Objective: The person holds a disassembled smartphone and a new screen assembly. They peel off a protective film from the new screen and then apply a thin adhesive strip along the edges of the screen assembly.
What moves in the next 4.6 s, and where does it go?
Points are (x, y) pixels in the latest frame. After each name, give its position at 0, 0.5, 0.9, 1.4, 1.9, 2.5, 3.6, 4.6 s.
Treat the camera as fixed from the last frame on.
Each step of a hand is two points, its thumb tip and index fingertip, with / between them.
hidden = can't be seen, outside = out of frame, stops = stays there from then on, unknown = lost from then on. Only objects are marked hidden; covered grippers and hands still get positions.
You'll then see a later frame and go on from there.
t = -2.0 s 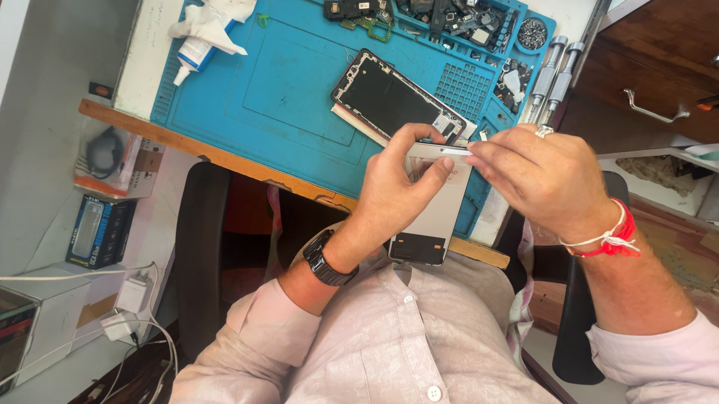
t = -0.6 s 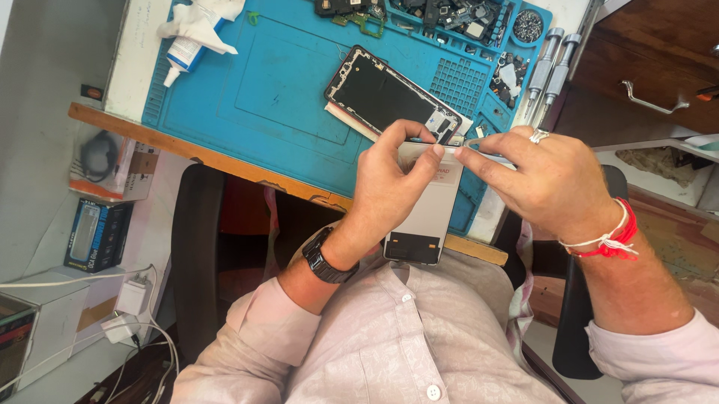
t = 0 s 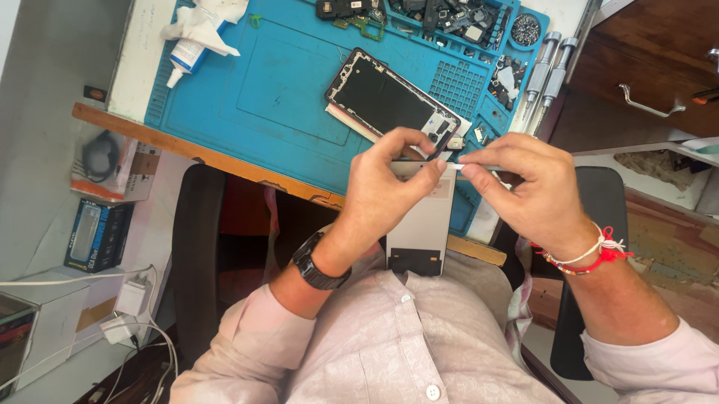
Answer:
silver-backed phone screen assembly: (420, 218) (408, 226) (408, 225) (414, 217) (410, 119) (452, 101) (452, 103) (449, 106)
thin adhesive tape roll: hidden hidden hidden (500, 147) (576, 99) (498, 120) (466, 104) (463, 109)
left hand: (442, 162)/(431, 151) (433, 176)/(429, 166) (431, 171)/(431, 163) (453, 156)/(441, 146) (424, 24)/(423, 21) (431, 41)/(439, 37) (443, 59)/(448, 39) (438, 51)/(443, 43)
right hand: (467, 172)/(468, 159) (450, 181)/(451, 166) (448, 181)/(450, 168) (476, 179)/(463, 172) (559, 82)/(570, 77) (498, 94)/(506, 59) (451, 64)/(457, 47) (447, 65)/(454, 51)

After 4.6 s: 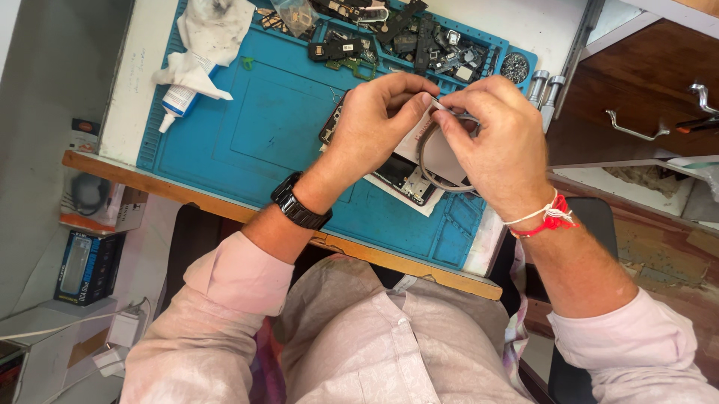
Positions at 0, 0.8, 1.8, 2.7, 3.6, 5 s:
silver-backed phone screen assembly: (440, 149) (423, 144) stops
thin adhesive tape roll: (454, 156) (457, 157) (457, 158) (462, 171) (464, 171) (478, 186)
left hand: (428, 97)/(433, 88) (422, 93)/(426, 89) (420, 98)/(421, 89) (415, 93)/(418, 86) (414, 92)/(418, 87) (424, 102)/(420, 78)
right hand: (438, 114)/(444, 101) (434, 134)/(436, 111) (434, 132)/(430, 111) (449, 153)/(440, 121) (449, 151)/(444, 122) (457, 165)/(452, 139)

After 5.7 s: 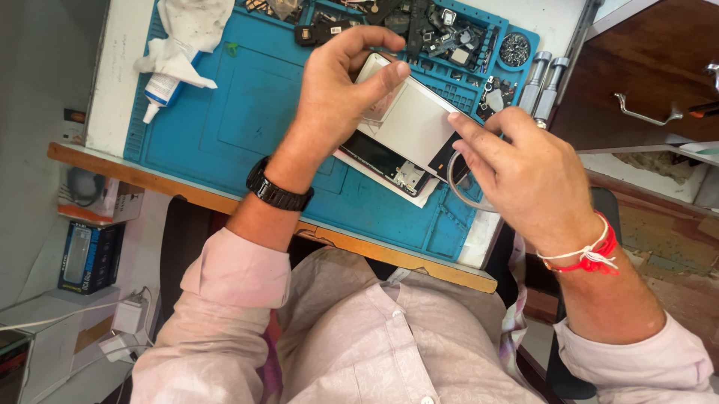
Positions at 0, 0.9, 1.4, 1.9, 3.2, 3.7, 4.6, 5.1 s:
silver-backed phone screen assembly: (411, 120) (410, 118) (412, 116) (417, 146) (409, 167) stops
thin adhesive tape roll: (481, 178) (482, 185) (484, 181) (502, 174) (510, 155) (508, 154) (510, 156) (513, 160)
left hand: (405, 71)/(400, 44) (401, 68)/(394, 40) (393, 62)/(393, 54) (398, 115)/(408, 102) (433, 134)/(429, 128) (434, 134)/(428, 129) (436, 134)/(425, 128) (444, 134)/(423, 128)
right hand: (455, 151)/(453, 121) (453, 154)/(456, 121) (461, 148)/(470, 100) (484, 141)/(474, 116) (484, 149)/(494, 137) (487, 143)/(495, 135) stops

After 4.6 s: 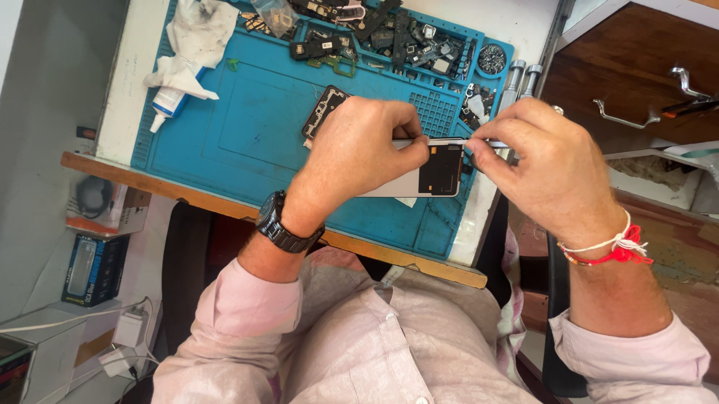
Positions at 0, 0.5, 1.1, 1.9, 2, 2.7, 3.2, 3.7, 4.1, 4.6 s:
silver-backed phone screen assembly: (400, 173) (400, 172) (401, 169) (399, 166) (398, 166) (395, 164) (388, 166) (414, 132) (446, 137) (434, 146)
thin adhesive tape roll: (494, 158) (498, 161) (489, 180) (482, 178) (480, 174) (479, 174) (485, 174) (497, 153) (499, 155) (474, 129)
left hand: (423, 140)/(413, 134) (431, 139)/(412, 135) (444, 139)/(411, 138) (456, 141)/(446, 136) (455, 141)/(443, 136) (450, 136)/(442, 130) (452, 140)/(437, 135) (430, 63)/(425, 66) (434, 76)/(440, 60) (436, 87)/(437, 70)
right hand: (472, 148)/(480, 140) (472, 146)/(482, 137) (467, 148)/(465, 143) (466, 144)/(464, 142) (466, 144)/(463, 137) (463, 141)/(462, 130) (466, 152)/(468, 139) (510, 142)/(519, 123) (489, 124)/(509, 78) (457, 93)/(460, 76)

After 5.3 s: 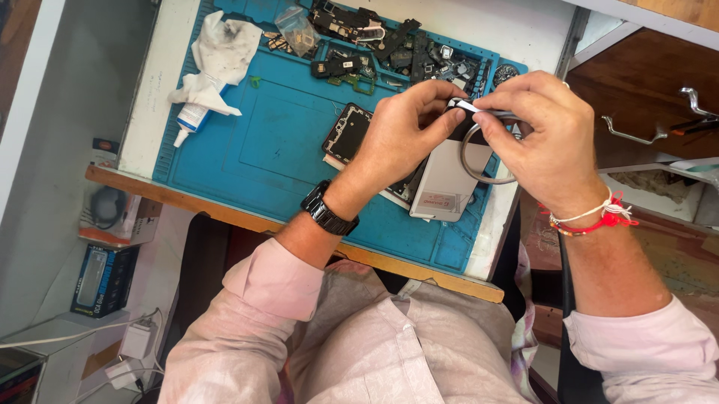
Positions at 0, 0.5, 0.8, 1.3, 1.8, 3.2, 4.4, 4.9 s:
silver-backed phone screen assembly: (451, 164) (452, 163) (451, 163) (440, 165) (436, 164) (418, 160) (447, 172) (432, 180)
thin adhesive tape roll: (494, 148) (496, 151) (495, 151) (497, 155) (495, 157) hidden (508, 167) (506, 143)
left hand: (463, 112)/(459, 92) (464, 112)/(461, 94) (461, 103)/(461, 93) (452, 98)/(451, 94) (449, 98)/(447, 95) (434, 91)/(428, 92) (439, 109)/(450, 97) (452, 125)/(453, 117)
right hand: (478, 116)/(487, 105) (480, 115)/(485, 104) (477, 112)/(484, 102) (469, 129)/(474, 110) (467, 136)/(469, 111) (477, 149)/(471, 124) (488, 118)/(485, 119) (467, 137)/(468, 127)

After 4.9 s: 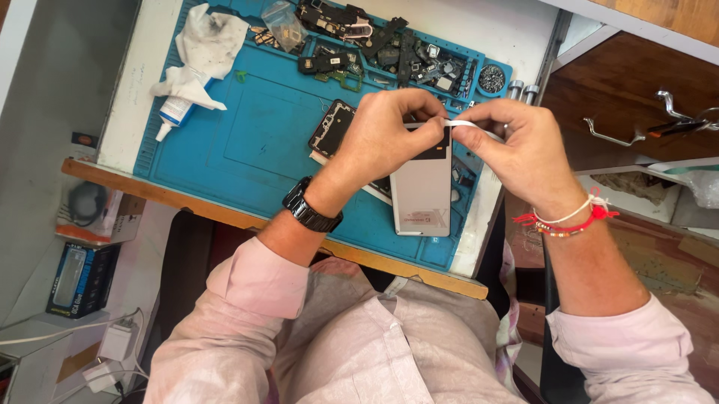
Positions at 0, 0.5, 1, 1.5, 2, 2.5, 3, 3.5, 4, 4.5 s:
silver-backed phone screen assembly: (421, 176) (415, 177) (432, 167) (463, 150) stops
thin adhesive tape roll: (494, 139) (475, 127) (487, 133) (481, 159) (476, 154) stops
left hand: (442, 121)/(442, 113) (439, 118)/(434, 119) (434, 103)/(437, 105) (434, 106)/(444, 85) (443, 112)/(452, 94) (444, 110)/(453, 93) (448, 112)/(459, 91) (447, 111)/(456, 93) stops
right hand: (457, 133)/(457, 123) (454, 139)/(455, 127) (494, 124)/(495, 107) (473, 125)/(480, 110) (461, 119)/(469, 106) (461, 115)/(472, 109) (460, 114)/(471, 110) (461, 115)/(471, 111) (461, 116)/(473, 113) (456, 119)/(468, 114)

